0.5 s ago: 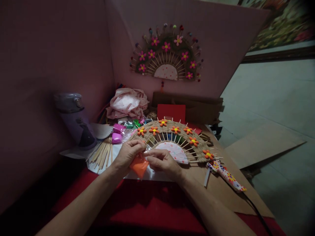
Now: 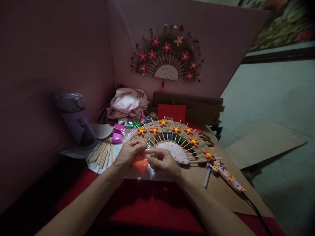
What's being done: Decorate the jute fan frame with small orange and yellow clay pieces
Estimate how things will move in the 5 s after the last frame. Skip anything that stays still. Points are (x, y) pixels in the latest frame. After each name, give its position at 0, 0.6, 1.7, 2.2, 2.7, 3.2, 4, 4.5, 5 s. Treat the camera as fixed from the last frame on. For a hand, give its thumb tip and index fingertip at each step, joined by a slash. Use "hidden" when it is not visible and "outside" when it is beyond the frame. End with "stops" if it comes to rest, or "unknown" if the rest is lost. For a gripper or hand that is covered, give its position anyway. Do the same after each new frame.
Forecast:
orange clay in clear plastic bag: (141, 163) (141, 160) (148, 153) (147, 146) (146, 145) (146, 145) (145, 143) stops
left hand: (149, 145)/(146, 146) (148, 142)/(146, 144) (150, 144)/(152, 143) (151, 146)/(150, 139) (150, 145)/(148, 139) (150, 145)/(147, 139) (151, 147)/(147, 137) (151, 149)/(144, 140) (151, 147)/(144, 140)
right hand: (149, 158)/(143, 152) (148, 156)/(145, 149) (152, 151)/(147, 143) (153, 147)/(151, 142) (149, 152)/(149, 143) (152, 150)/(152, 145) (154, 146)/(148, 146) (150, 154)/(147, 150) (152, 150)/(152, 151)

